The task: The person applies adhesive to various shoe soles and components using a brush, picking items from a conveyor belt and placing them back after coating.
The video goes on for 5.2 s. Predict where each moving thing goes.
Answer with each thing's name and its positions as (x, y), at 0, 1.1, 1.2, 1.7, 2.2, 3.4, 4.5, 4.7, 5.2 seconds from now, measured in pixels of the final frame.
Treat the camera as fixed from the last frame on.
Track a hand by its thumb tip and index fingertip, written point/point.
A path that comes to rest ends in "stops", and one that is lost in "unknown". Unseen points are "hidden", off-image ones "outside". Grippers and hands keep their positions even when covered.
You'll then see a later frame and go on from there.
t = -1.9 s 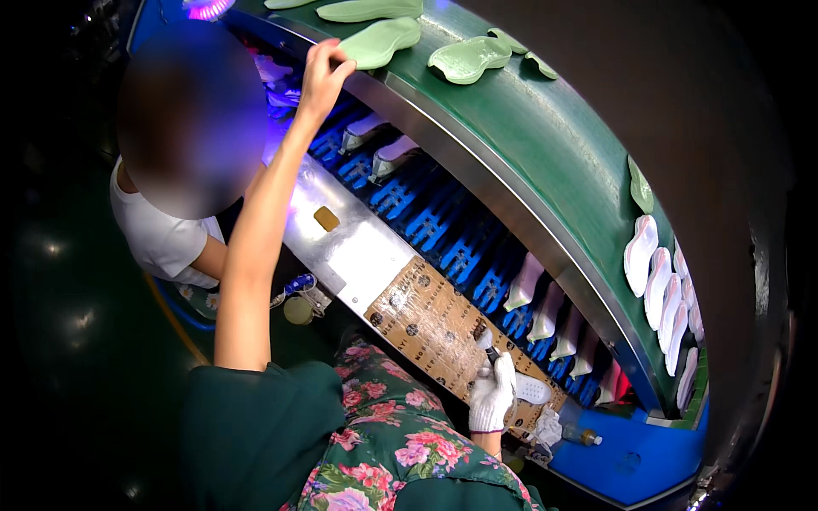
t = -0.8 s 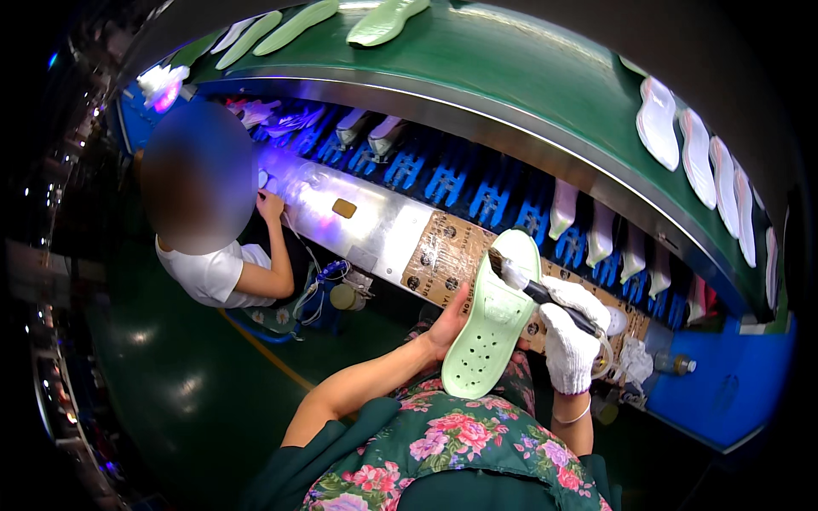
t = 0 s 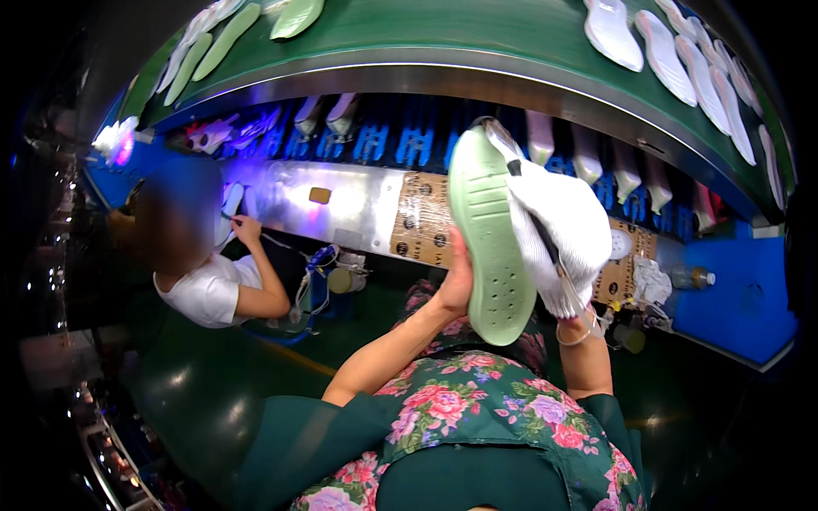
adhesive brush with black handle: (518, 172) (451, 220) (436, 247) (443, 245) (422, 293) (442, 280) (499, 236) (497, 200) (480, 208)
light green shoe sole: (489, 234) (428, 210) (427, 205) (398, 190) (396, 180) (457, 185) (463, 214) (461, 214) (467, 219)
left hand: (447, 222)/(502, 210) (378, 205)/(447, 185) (374, 201)/(455, 188) (343, 196)/(444, 190) (334, 176)/(436, 166) (431, 140)/(465, 160) (406, 223)/(477, 205) (416, 229)/(476, 204) (427, 234)/(484, 216)
right hand: (517, 216)/(515, 195) (463, 262)/(457, 244) (452, 284)/(441, 267) (454, 285)/(443, 271) (443, 310)/(430, 303) (458, 290)/(455, 276) (505, 263)/(510, 248) (505, 239)/(506, 218) (478, 252)/(488, 221)

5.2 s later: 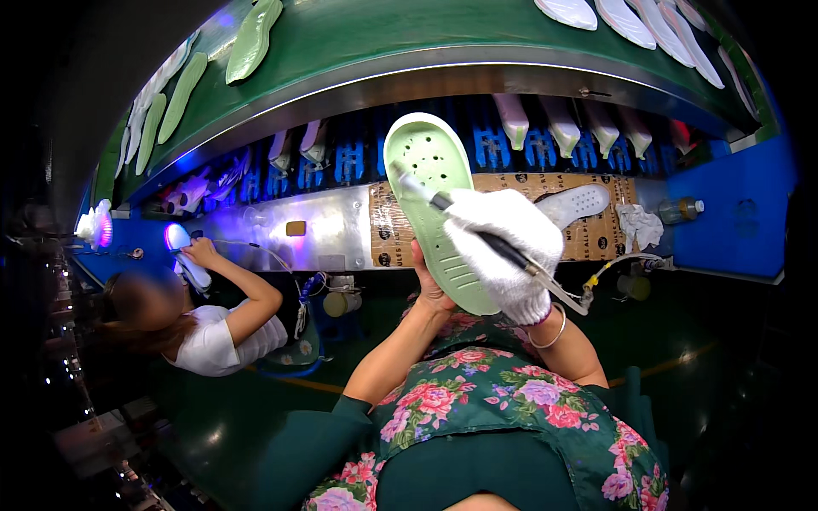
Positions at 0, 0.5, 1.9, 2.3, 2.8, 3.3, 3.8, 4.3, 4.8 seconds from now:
adhesive brush with black handle: (444, 203) (421, 209) (411, 282) (404, 284) (429, 234) (420, 258) (402, 273) (468, 164) (405, 262)
light green shoe sole: (441, 215) (413, 195) (377, 168) (382, 160) (417, 161) (430, 163) (403, 156) (414, 187) (376, 172)
left hand: (406, 239)/(458, 207) (376, 230)/(434, 187) (326, 203)/(391, 143) (315, 188)/(409, 149) (339, 159)/(420, 150) (356, 146)/(442, 152) (337, 149)/(423, 136) (356, 177)/(430, 168) (325, 181)/(400, 163)
right hand: (454, 245)/(454, 213) (439, 244)/(435, 225) (421, 291)/(413, 283) (423, 296)/(421, 284) (443, 252)/(442, 239) (431, 290)/(428, 278) (419, 284)/(417, 268) (473, 182)/(472, 163) (416, 283)/(412, 270)

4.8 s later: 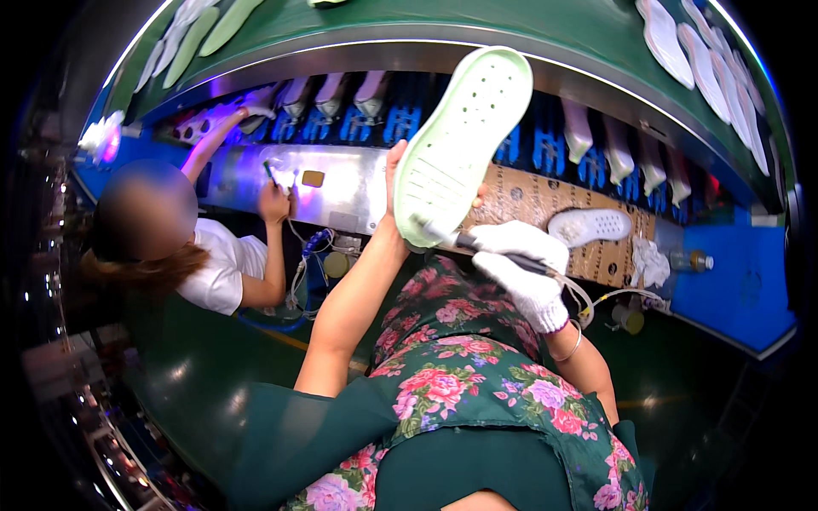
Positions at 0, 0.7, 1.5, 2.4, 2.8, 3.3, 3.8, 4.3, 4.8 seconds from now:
adhesive brush with black handle: (467, 240) (487, 217) (453, 200) (466, 202) (524, 176) (482, 200) (444, 181) (429, 189) (450, 166)
light green shoe sole: (460, 144) (241, 52) (268, 19) (275, 7) stops
light green shoe sole: (231, 23) (231, 23) (231, 23) (210, 118) (373, 247) (445, 256) (437, 211) (450, 213) (434, 204)
left hand: (393, 138)/(472, 142) (210, 79)/(272, 23) (292, 9)/(260, 8) (210, 167)/(203, 176) (301, 196)/(289, 176) (415, 229)/(473, 226) (377, 204)/(457, 183) (403, 203)/(465, 185) (373, 196)/(445, 173)
right hand: (473, 264)/(473, 250) (500, 217)/(499, 203) (466, 199)/(467, 188) (479, 200)/(478, 188) (539, 178)/(534, 162) (505, 210)/(502, 185) (460, 198)/(463, 179) (459, 216)/(450, 197) (458, 205)/(456, 187)

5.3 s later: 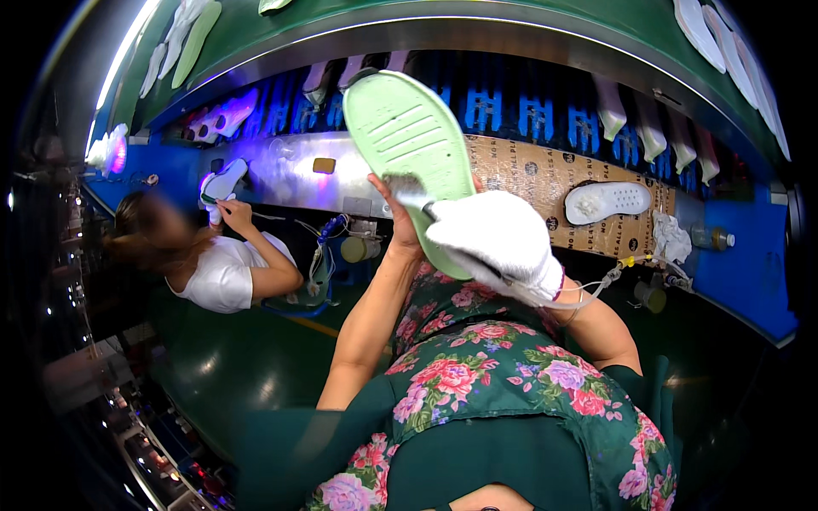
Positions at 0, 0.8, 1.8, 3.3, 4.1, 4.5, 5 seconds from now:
adhesive brush with black handle: (431, 210) (427, 236) (434, 220) (466, 120) (470, 143) (452, 154) (418, 204)
light green shoe sole: (415, 172) (382, 152) (440, 127) (457, 176) (444, 155) (424, 136) (400, 118)
left hand: (361, 179)/(447, 147) (319, 172)/(414, 134) (384, 108)/(445, 111) (419, 202)/(476, 167) (408, 180)/(471, 148) (376, 165)/(442, 119) (354, 152)/(444, 104)
right hand: (457, 241)/(444, 228) (447, 267)/(431, 256) (454, 255)/(441, 244) (480, 186)/(475, 148) (472, 191)/(473, 164) (463, 197)/(462, 174) (441, 224)/(435, 210)

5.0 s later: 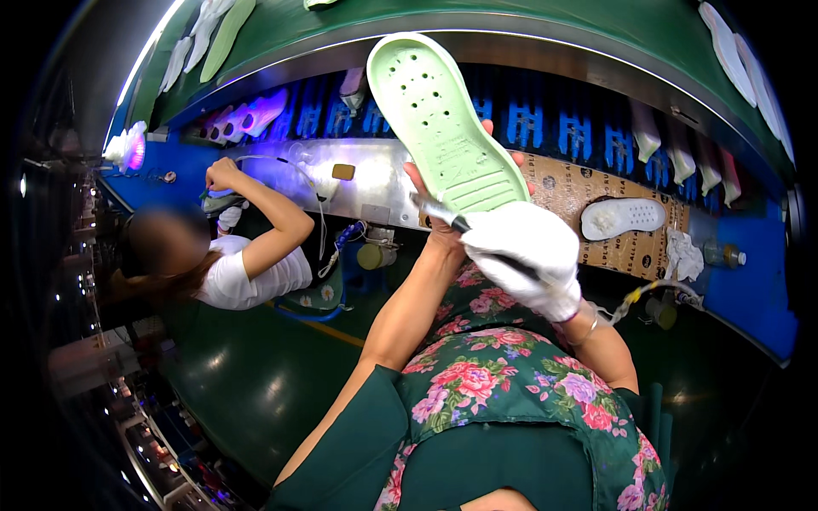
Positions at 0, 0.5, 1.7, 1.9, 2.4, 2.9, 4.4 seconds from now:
adhesive brush with black handle: (460, 224) (471, 202) (479, 217) (454, 265) (462, 248) (463, 231) (511, 183)
light green shoe sole: (444, 132) (437, 120) (492, 127) (496, 127) (484, 120) (473, 112) (353, 133)
left hand: (392, 164)/(487, 119) (384, 153)/(461, 99) (416, 100)/(511, 120) (428, 98)/(518, 120) (414, 94)/(512, 114) (412, 85)/(504, 94) (294, 159)/(370, 111)
right hand: (483, 245)/(478, 232) (484, 239)/(478, 227) (491, 252)/(488, 236) (475, 287)/(467, 274) (479, 272)/(477, 256) (482, 247)/(480, 229) (523, 190)/(515, 169)

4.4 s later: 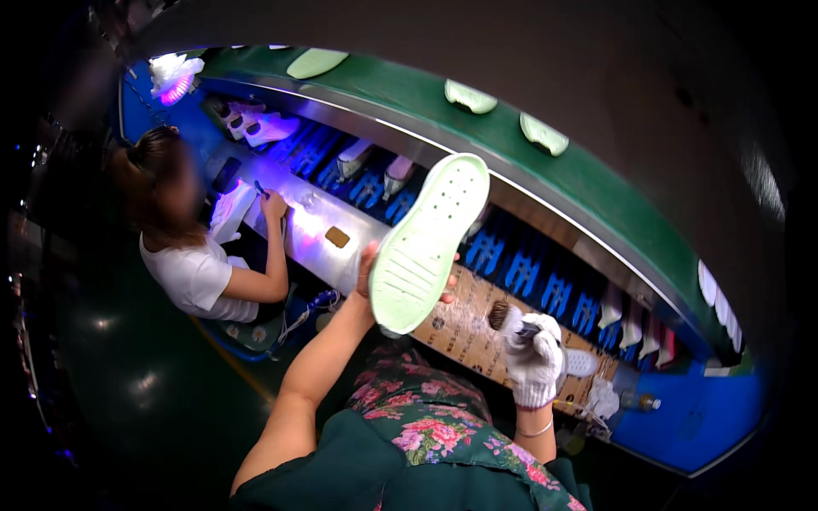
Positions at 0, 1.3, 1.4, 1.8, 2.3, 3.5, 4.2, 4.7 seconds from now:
adhesive brush with black handle: (525, 332) (481, 317) (478, 316) (467, 317) (484, 330) (490, 331) (496, 321) (492, 330)
light green shoe sole: (429, 243) (408, 71) stops
light green shoe sole: (317, 63) (319, 63) (319, 63) (326, 59) (293, 115) (454, 344) (484, 332) (467, 326)
left hand: (367, 235)/(445, 228) (327, 75)/(305, 67) (323, 79)/(306, 74) (305, 90)/(303, 76) (288, 153)/(272, 148) (407, 310)/(479, 330) (445, 326)/(486, 311) (421, 309)/(472, 295)
right hand: (533, 340)/(531, 323) (491, 321)/(494, 310) (491, 321)/(493, 310) (479, 320)/(480, 310) (496, 334)/(497, 322) (493, 347)/(502, 333) (487, 357)/(494, 336) (493, 355)/(502, 339)

